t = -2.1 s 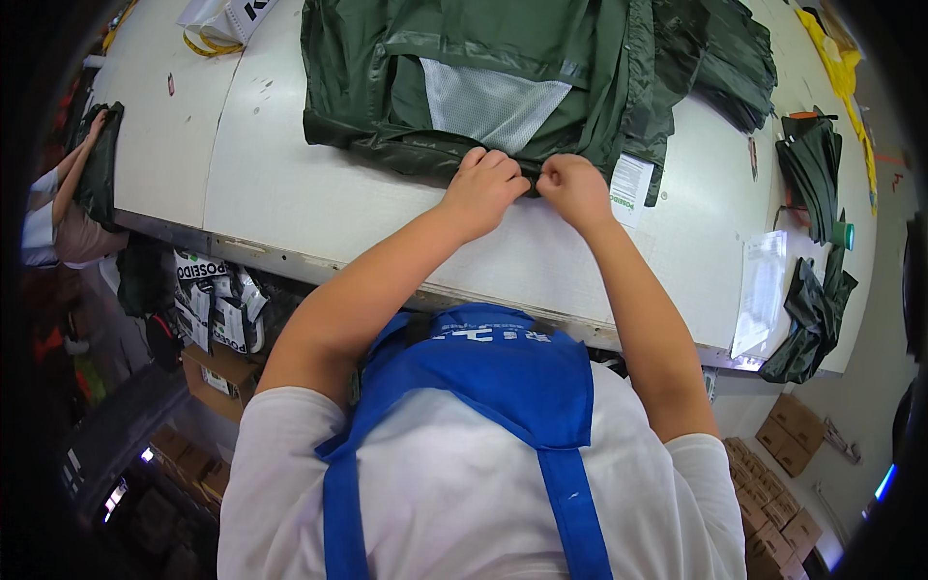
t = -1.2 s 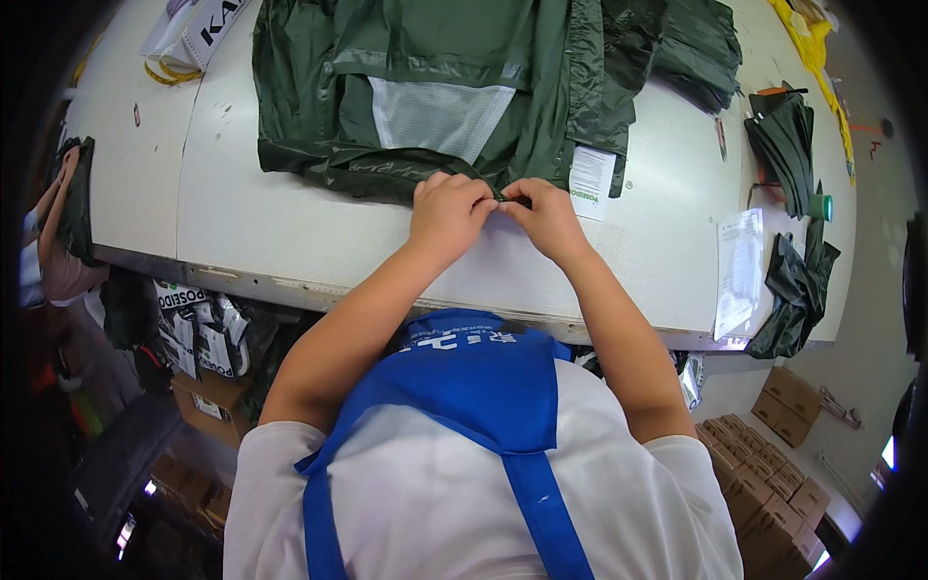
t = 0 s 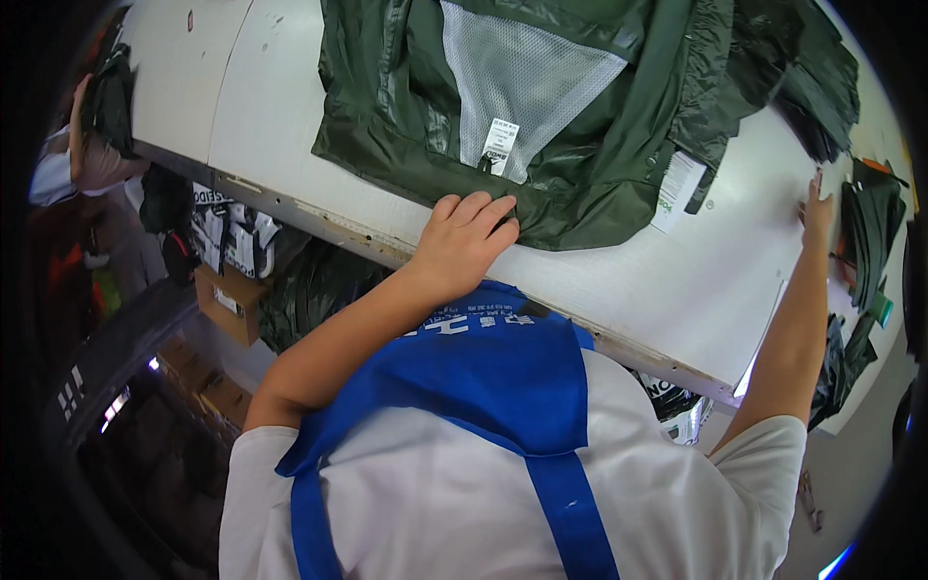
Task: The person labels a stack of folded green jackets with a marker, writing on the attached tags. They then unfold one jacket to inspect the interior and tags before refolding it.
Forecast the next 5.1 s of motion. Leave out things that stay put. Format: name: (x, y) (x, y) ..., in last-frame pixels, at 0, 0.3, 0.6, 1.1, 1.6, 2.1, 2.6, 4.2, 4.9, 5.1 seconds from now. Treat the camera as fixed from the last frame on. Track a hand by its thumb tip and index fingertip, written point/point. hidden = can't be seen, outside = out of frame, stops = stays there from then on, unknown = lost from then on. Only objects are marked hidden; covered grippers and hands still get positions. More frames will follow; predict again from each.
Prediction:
green jacket with mesh lining: (515, 101) (506, 113) (505, 115) (513, 113) (533, 119) (543, 111) (536, 110) (534, 114) (533, 114) (516, 111)
small thread snips: (816, 184) (802, 182) (787, 215) (674, 215) (704, 242) (712, 254) (740, 264) (713, 265) (698, 285) (718, 312)
left hand: (493, 237)/(520, 220) (500, 242)/(530, 221) (509, 241)/(537, 220) (551, 248)/(592, 212) (635, 265)/(646, 270) (620, 238)/(638, 223) (606, 237)/(620, 227) (591, 239)/(607, 218) (595, 251)/(615, 224) (590, 251)/(608, 229)
right hand: (815, 182)/(826, 195) (807, 170)/(808, 183) (794, 219)/(796, 216) (693, 198)/(688, 198) (664, 231)/(669, 223) (660, 224)/(679, 200) (709, 220)/(694, 209) (674, 252)/(685, 222) (673, 256)/(685, 240) (688, 247)/(708, 219)

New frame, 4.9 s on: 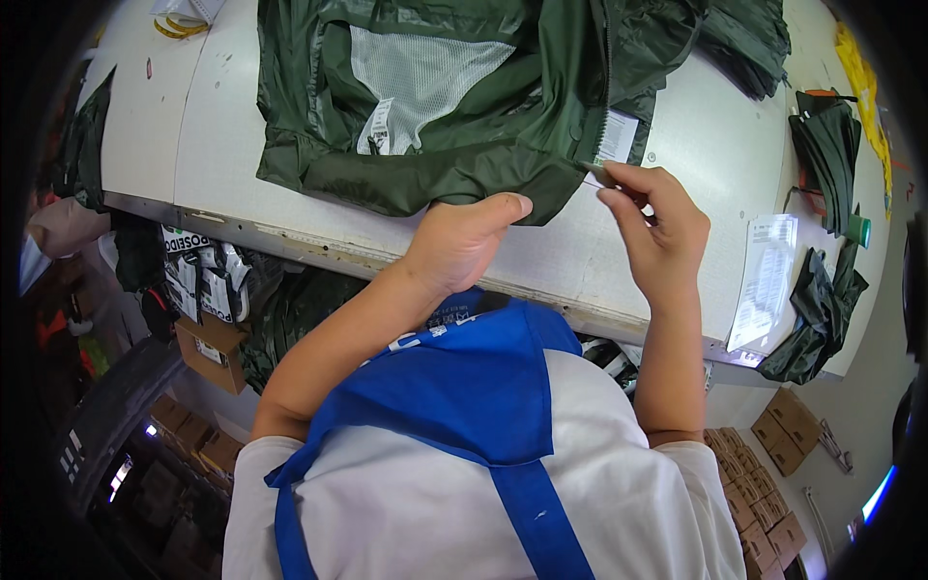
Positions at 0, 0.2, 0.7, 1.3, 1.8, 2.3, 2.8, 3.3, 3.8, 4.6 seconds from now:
green jacket with mesh lining: (438, 90) (425, 92) (419, 95) (424, 90) (434, 77) (327, 61) (315, 31) (421, 56) (431, 54) (511, 130)
small thread snips: (608, 180) (625, 167) (600, 198) (586, 191) (656, 194) (670, 188) hidden hidden hidden hidden
left hand: (522, 203)/(537, 175) (518, 206)/(535, 184) (517, 219)/(535, 215) (512, 219)/(535, 183) (361, 205)/(397, 196) (257, 168)/(241, 170) (312, 235)/(303, 220) (341, 68)/(323, 66) (307, 173)/(295, 123) (498, 48)/outside
right hand: (604, 194)/(611, 174) (616, 179)/(631, 149) (584, 214)/(605, 179) (578, 201)/(596, 183) (622, 192)/(631, 189) (662, 184)/(677, 177) (311, 139)/(335, 120) (602, 381)/(606, 386) (397, 136)/(416, 120) (584, 79)/(598, 32)

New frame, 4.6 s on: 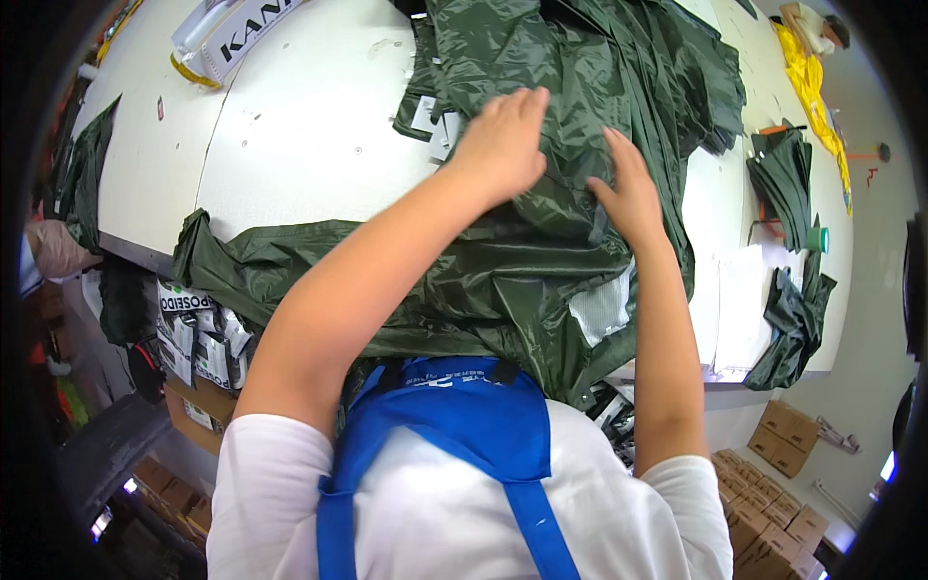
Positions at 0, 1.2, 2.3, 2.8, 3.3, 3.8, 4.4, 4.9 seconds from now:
green jacket with mesh lining: (544, 217) (511, 217) (404, 234) (414, 245) (407, 235) (394, 226) (398, 221) (402, 232)
small thread snips: hidden hidden (395, 242) (427, 269) (444, 251) (389, 313) (413, 293) (434, 275)
left hand: (537, 149)/(542, 90) (263, 224)/(212, 198) (286, 303)/(299, 279) (312, 349)/(292, 287) (293, 315)/(322, 321) (314, 327)/(346, 314) (315, 324)/(349, 314) (289, 327)/(321, 315)
right hand: (596, 172)/(609, 133) (603, 238)/(596, 220) (356, 254)/(358, 243) (397, 285)/(370, 265) (390, 261)/(401, 254) (403, 329)/(363, 282) (414, 299)/(387, 242) (399, 305)/(404, 300)

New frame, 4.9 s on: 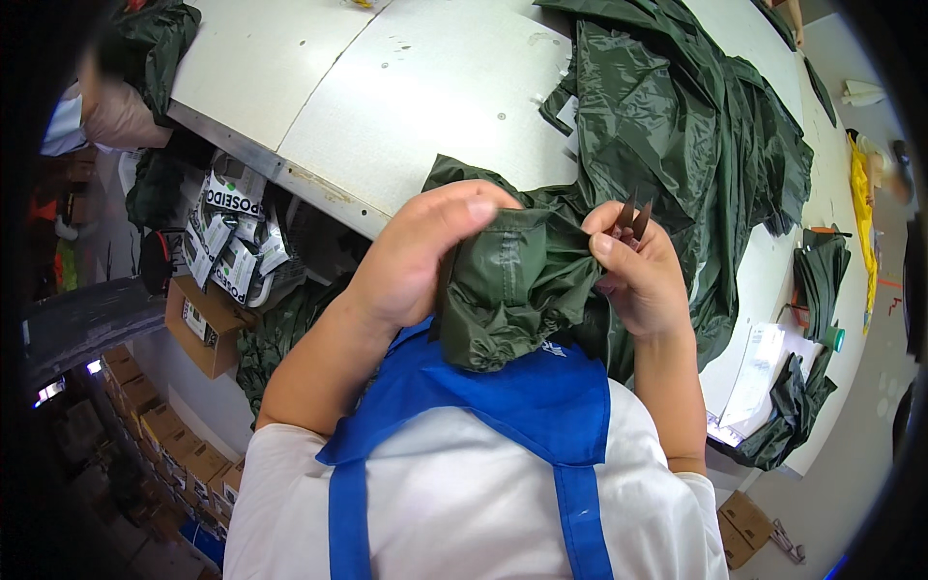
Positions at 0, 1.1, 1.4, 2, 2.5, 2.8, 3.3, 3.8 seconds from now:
green jacket with mesh lining: (638, 181) (641, 185) (633, 205) (648, 162) (640, 156) (648, 169) (597, 171) (587, 186)
small thread snips: (631, 226) (593, 261) (707, 223) (681, 271) (653, 316) (633, 344) (668, 160) hidden
left hand: (499, 216)/(525, 221) (541, 260)/(557, 254) (246, 104)/(247, 89) (564, 154)/(590, 124) (624, 135)/(606, 109) (658, 117)/(658, 121) (577, 144)/(590, 147) (505, 192)/(515, 189)
right hand: (593, 240)/(590, 239) (575, 276)/(604, 259) (675, 212)/(714, 205) (605, 266)/(600, 237) (729, 278)/(730, 266) (632, 353)/(631, 341) (662, 167)/(673, 160) (725, 315)/(724, 309)

